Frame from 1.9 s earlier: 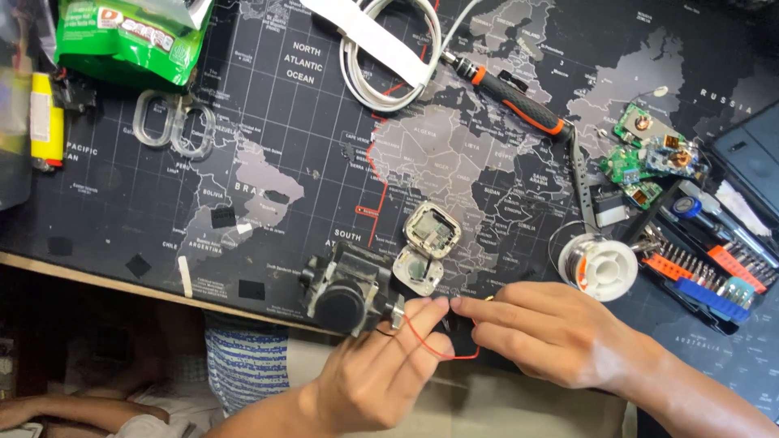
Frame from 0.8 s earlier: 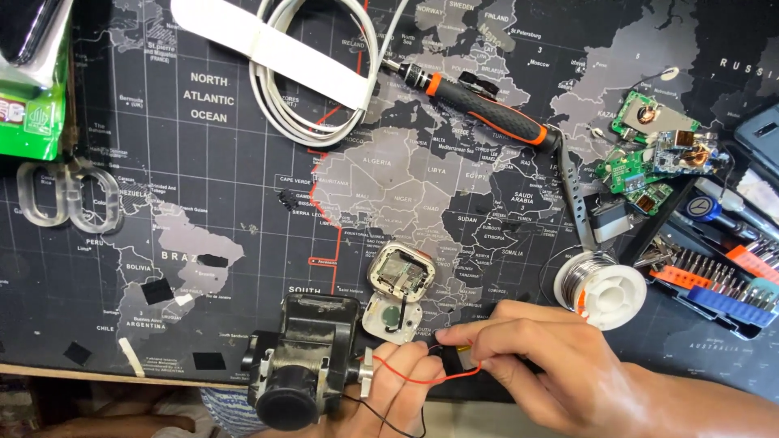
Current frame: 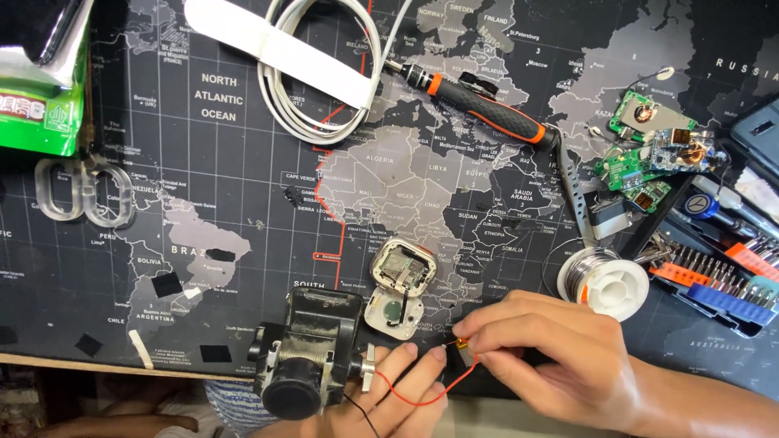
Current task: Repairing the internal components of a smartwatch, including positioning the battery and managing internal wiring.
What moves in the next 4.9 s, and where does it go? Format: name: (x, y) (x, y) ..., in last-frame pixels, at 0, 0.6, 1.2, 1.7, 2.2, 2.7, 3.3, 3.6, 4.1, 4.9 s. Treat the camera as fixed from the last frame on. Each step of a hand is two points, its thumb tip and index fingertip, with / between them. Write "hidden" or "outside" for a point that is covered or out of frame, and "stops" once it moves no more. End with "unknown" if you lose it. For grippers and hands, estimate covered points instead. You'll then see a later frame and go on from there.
red lead wire: (422, 403) (424, 403) (415, 399) (415, 389) (415, 383) (414, 381) (415, 386) stops
black lead wire: (364, 415) (367, 416) (366, 416) (367, 414) (370, 414) (373, 415) (376, 417) (377, 416) (381, 421) (385, 426)
left hand: (431, 399)/(439, 384) (438, 400)/(446, 382) (422, 388)/(431, 377) (416, 381)/(428, 372) (417, 385)/(421, 367) (423, 389)/(426, 371) (431, 389)/(429, 376) (428, 382)/(430, 374) (424, 391)/(431, 377) (428, 389)/(433, 382)
right hand: (485, 350)/(474, 347) (481, 354)/(474, 346) (458, 332)/(446, 326) (466, 346)/(452, 329) (458, 343)/(449, 332) (459, 342)/(449, 334) (456, 350)/(443, 335) (455, 349)/(444, 334) (457, 353)/(443, 332) (462, 355)/(442, 331)

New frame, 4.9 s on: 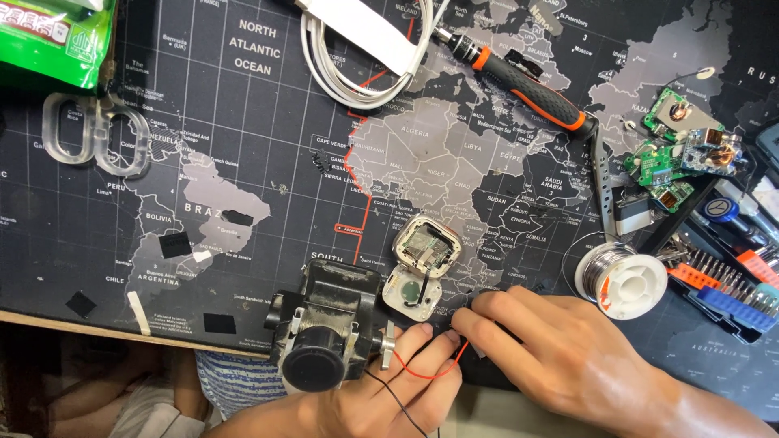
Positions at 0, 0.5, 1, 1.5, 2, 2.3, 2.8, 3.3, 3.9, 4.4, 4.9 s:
red lead wire: (432, 376) (427, 367) (427, 359) (426, 355) (426, 354) (425, 352) (423, 350) stops
black lead wire: (402, 408) (399, 411) (408, 403) (412, 400) (416, 401) (414, 402) (414, 401) (416, 401) (416, 400) (413, 404) (407, 403)
left hand: (448, 372)/(451, 367) (433, 360)/(441, 358) (453, 352)/(441, 347) (452, 344)/(444, 344) (457, 347)/(445, 341) (457, 346)/(446, 341) (454, 342)/(446, 344) (452, 340)/(446, 342) (452, 342)/(448, 341) (458, 349)/(445, 338) (454, 348)/(443, 332)

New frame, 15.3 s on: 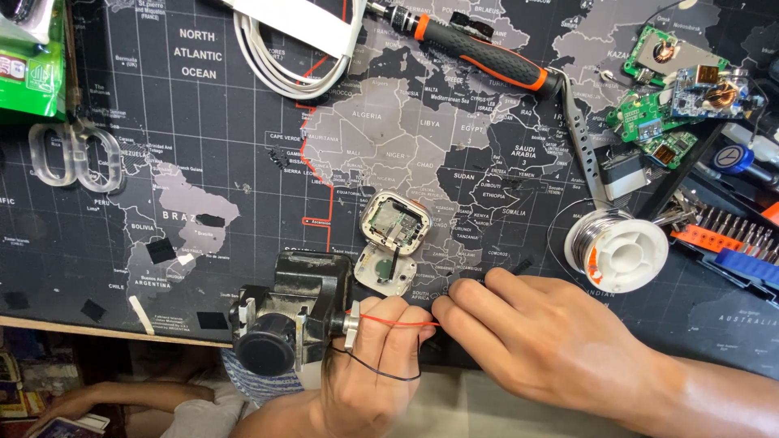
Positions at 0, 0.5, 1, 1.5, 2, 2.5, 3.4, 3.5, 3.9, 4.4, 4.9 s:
small silver battery with yellow tape: hidden hidden hidden hidden hidden (477, 314) (477, 314) (477, 314) (477, 314) (485, 294) (486, 257)
small black vise: (291, 315) (291, 315) (291, 315) (291, 315) (291, 315) (291, 315) (279, 300) (239, 293) (181, 268) (189, 262) (189, 262)
red lead wire: (398, 324) (399, 327) (399, 325) (401, 324) (402, 319) (419, 269) (230, 213) stops
black lead wire: (387, 375) (387, 379) (387, 378) (389, 373) (382, 375) (310, 387) (142, 416) (120, 419) (120, 419) (120, 419) hidden
left hand: (422, 326)/(421, 316) (421, 330)/(422, 318) (421, 330)/(423, 318) (423, 328)/(424, 319) (417, 351)/(423, 329) outside/(411, 387) (292, 340)/(206, 322) (250, 338)/(154, 325) (190, 318)/(67, 303) outside/(225, 397) (322, 256)/(394, 211)
right hand: (456, 323)/(449, 305) (457, 323)/(449, 304) (457, 323)/(450, 305) (458, 322)/(451, 303) (469, 322)/(448, 309) (491, 281)/(486, 291) (500, 315)/(487, 316) (501, 315)/(485, 309) (483, 390)/(453, 334) (481, 342)/(472, 310) (494, 296)/(475, 258)

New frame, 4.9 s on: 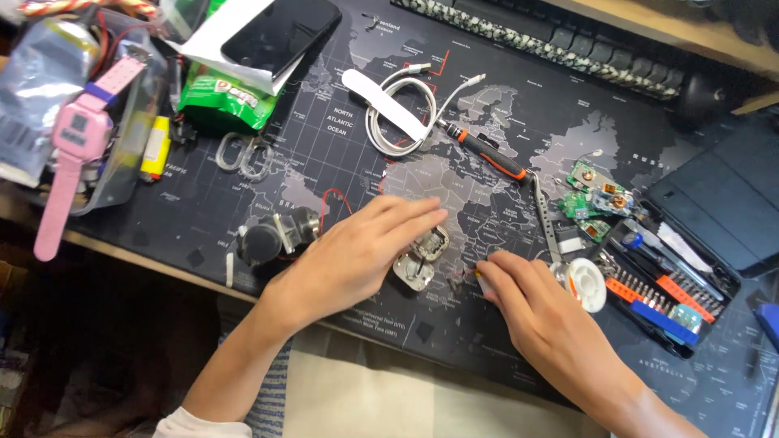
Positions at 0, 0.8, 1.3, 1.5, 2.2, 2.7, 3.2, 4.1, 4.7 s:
small silver battery with yellow tape: (483, 280) (476, 274) (474, 274) (475, 280) hidden hidden hidden (473, 253) (478, 258)
opened smartwatch: (421, 257) (433, 272) (430, 270) (431, 279) (430, 290) (432, 295) (432, 294) (422, 276) (420, 267)
left hand: (386, 242)/(443, 214) (416, 266)/(412, 224) (401, 229)/(408, 235) (395, 233)/(406, 239) (395, 245)/(406, 244) (392, 257)/(404, 250) (393, 257)/(404, 248) (422, 264)/(399, 231) (419, 268)/(402, 222)
right hand: (488, 295)/(479, 264) (441, 297)/(469, 249) (470, 257)/(465, 245) (474, 265)/(468, 251) (479, 273)/(472, 261) (485, 278)/(473, 266) (487, 277)/(472, 265) (476, 277)/(475, 260) (503, 375)/(537, 385)

